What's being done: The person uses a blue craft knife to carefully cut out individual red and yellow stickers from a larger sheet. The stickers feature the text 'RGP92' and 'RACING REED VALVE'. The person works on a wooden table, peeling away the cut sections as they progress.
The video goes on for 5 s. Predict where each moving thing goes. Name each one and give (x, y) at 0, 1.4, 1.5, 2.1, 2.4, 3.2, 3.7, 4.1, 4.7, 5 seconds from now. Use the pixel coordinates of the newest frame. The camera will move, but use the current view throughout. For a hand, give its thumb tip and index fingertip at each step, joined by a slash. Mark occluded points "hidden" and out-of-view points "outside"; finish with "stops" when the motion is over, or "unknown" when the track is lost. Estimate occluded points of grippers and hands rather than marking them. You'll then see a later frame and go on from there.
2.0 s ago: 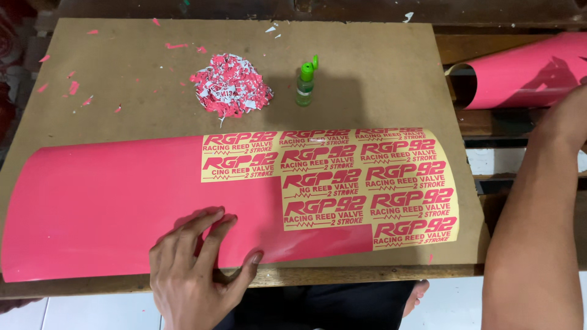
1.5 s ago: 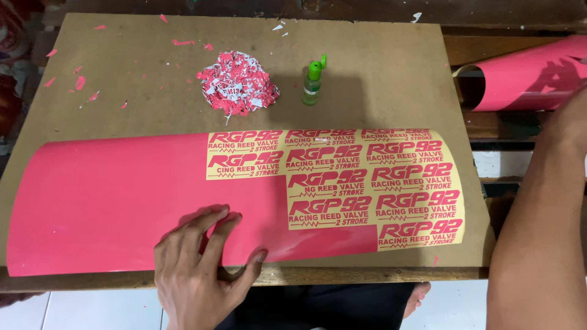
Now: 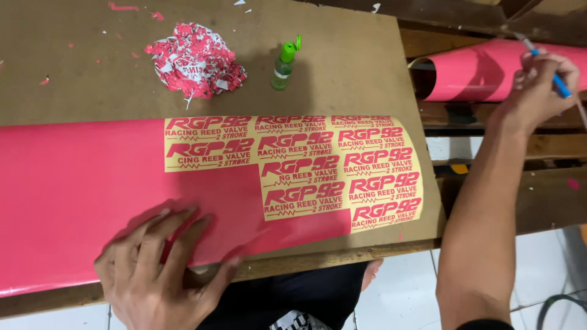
blue craft knife: (548, 72) (398, 172) (400, 173) (416, 163) (413, 168) (411, 186) (418, 187) (419, 187) (449, 194) (403, 209)
small green flip-cap bottle: (283, 67) (283, 67) (283, 67) (283, 67) (283, 67) (288, 42) (282, 29) (288, 42) (280, 75) (280, 75)
left hand: (244, 241)/(205, 217) (303, 258)/(311, 216) (307, 266)/(316, 217) (309, 220)/(314, 164) (297, 104)/(284, 54) (295, 25)/(287, 9) (282, 6)/(265, 2) (298, 31)/(290, 12) (336, 265)/(340, 223) (325, 290)/(327, 224)
right hand: (542, 55)/(545, 60) (369, 185)/(384, 177) (364, 187)/(384, 180) (383, 177)/(394, 174) (383, 178)/(395, 175) (376, 196)/(388, 191) (380, 195)/(394, 191) (381, 193)/(396, 192) (415, 176)/(404, 185) (378, 184)/(359, 186)

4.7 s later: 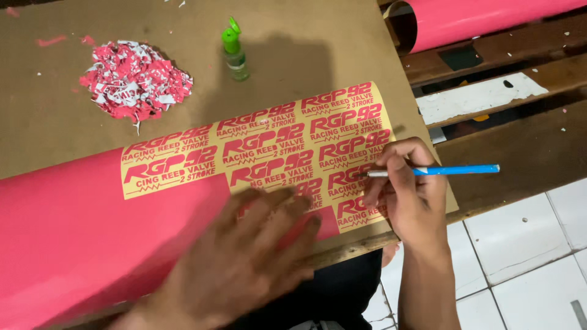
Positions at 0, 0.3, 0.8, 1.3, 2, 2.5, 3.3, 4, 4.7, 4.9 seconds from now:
blue craft knife: (431, 171) (381, 197) (349, 202) (351, 203) (352, 198) (351, 195) (349, 194) (350, 195) (356, 199) (356, 199)
left hand: (318, 267)/(315, 222) (315, 291)/(306, 222) (359, 314)/(321, 233) (319, 320)/(273, 251) (315, 325)/(280, 255) outside/(243, 272) (343, 303)/(308, 245) (361, 283)/(333, 227) (368, 294)/(329, 241) (352, 299)/(319, 244)
right hand: (392, 157)/(383, 168) (349, 174)/(331, 177) (321, 189)/(324, 198) (320, 188)/(318, 198) (321, 179)/(320, 191) (319, 177)/(320, 190) (318, 177)/(316, 185) (318, 179)/(316, 188) stops

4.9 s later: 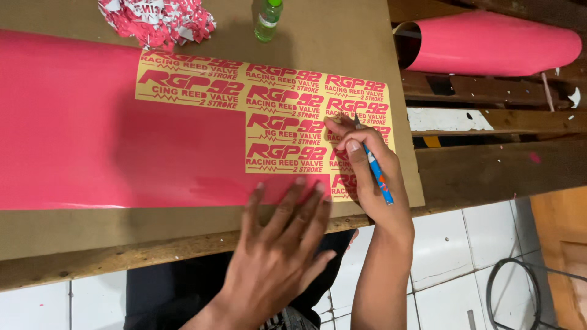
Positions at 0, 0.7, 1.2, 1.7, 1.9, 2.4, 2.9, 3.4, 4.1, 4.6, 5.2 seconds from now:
blue craft knife: (374, 165) (375, 163) (375, 162) (430, 180) (409, 176) (403, 162) (392, 168) (389, 165) (386, 168) (398, 165) (391, 171)
left hand: (337, 251)/(327, 197) (347, 243)/(334, 185) (340, 267)/(348, 217) (301, 208)/(306, 206) (294, 263)/(309, 209) (291, 255)/(308, 191) (297, 250)/(312, 185) (308, 251)/(313, 188) (301, 258)/(319, 195) (297, 265)/(328, 189) (308, 269)/(329, 197)
right hand: (350, 142)/(339, 152) (352, 141)/(338, 151) (352, 137)/(339, 148) (410, 165)/(395, 158) (369, 168)/(379, 168) (363, 168)/(369, 167) (363, 182)/(366, 172) (361, 184)/(365, 170) (345, 181)/(358, 174) (363, 171)/(370, 169) (350, 180)/(363, 174)

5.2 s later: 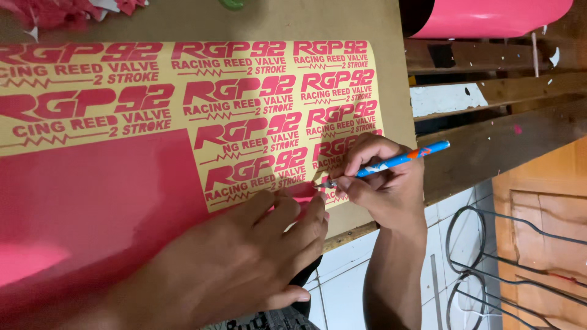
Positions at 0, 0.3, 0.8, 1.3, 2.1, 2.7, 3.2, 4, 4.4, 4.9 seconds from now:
blue craft knife: (385, 165) (379, 167) (385, 163) (401, 163) (404, 172) (402, 160) (398, 169) (385, 187) (388, 163) (378, 163)
left hand: (305, 299)/(317, 216) (305, 297)/(327, 215) (308, 296)/(321, 212) (305, 293)/(311, 219) (305, 287)/(309, 214) (299, 290)/(298, 216) (297, 292)/(285, 228) (298, 288)/(287, 230) (301, 292)/(283, 232) (296, 289)/(281, 231)
right hand: (337, 179)/(352, 173) (333, 179)/(347, 173) (338, 173)/(353, 170) (351, 166)/(369, 167) (347, 182)/(369, 178) (355, 170)/(372, 165) (356, 174)/(375, 174) (333, 201)/(351, 198) (339, 167)/(361, 172) (335, 169)/(354, 172)

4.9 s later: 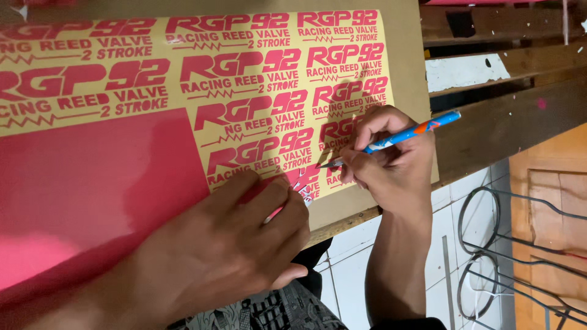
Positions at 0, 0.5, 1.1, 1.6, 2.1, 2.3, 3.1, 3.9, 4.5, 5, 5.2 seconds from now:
blue craft knife: (391, 141) (393, 142) (393, 142) (392, 140) (386, 144) (387, 154) (393, 154) (393, 160) (383, 159) (385, 159) (388, 156)
left hand: (307, 271)/(291, 212) (312, 271)/(291, 216) (312, 273)/(290, 215) (312, 273)/(291, 215) (311, 272)/(289, 214) (310, 270)/(291, 213) (311, 269)/(286, 223) (297, 224)/(278, 229) (295, 223)/(270, 230) (293, 225)/(270, 234) (294, 223)/(268, 235)
right hand: (345, 149)/(366, 151) (341, 148)/(366, 151) (349, 154)/(367, 150) (343, 147)/(366, 150) (337, 153)/(360, 155) (335, 166)/(357, 166) (341, 168)/(363, 165) (340, 172)/(360, 173) (332, 174)/(355, 175) (337, 175)/(358, 174) (338, 175)/(360, 173)

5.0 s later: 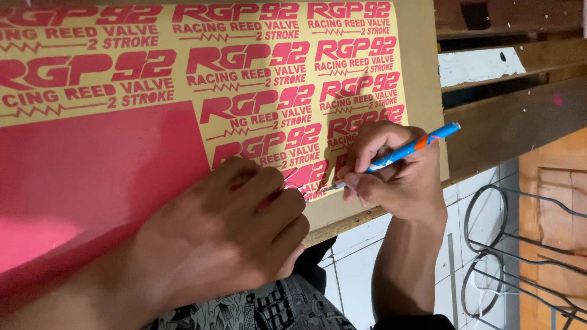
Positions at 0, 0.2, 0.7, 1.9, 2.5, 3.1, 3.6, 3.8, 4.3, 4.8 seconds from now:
blue craft knife: (393, 158) (396, 155) (391, 159) (404, 143) (393, 144) (382, 146) stops
left hand: (298, 223)/(274, 230) (298, 220)/(272, 231) (289, 206)/(274, 228) (264, 237)/(264, 229) (248, 224)/(258, 227) (248, 225)/(254, 231) (241, 214)/(243, 232) (245, 221)/(246, 231) stops
right hand: (343, 173)/(365, 172) (344, 172)/(367, 171) (339, 175)/(363, 177) (355, 166)/(378, 156) (353, 158)/(363, 153) (337, 159)/(355, 158) (351, 171)/(357, 158) (352, 174)/(358, 157) (348, 166)/(356, 155) (347, 169)/(356, 155)

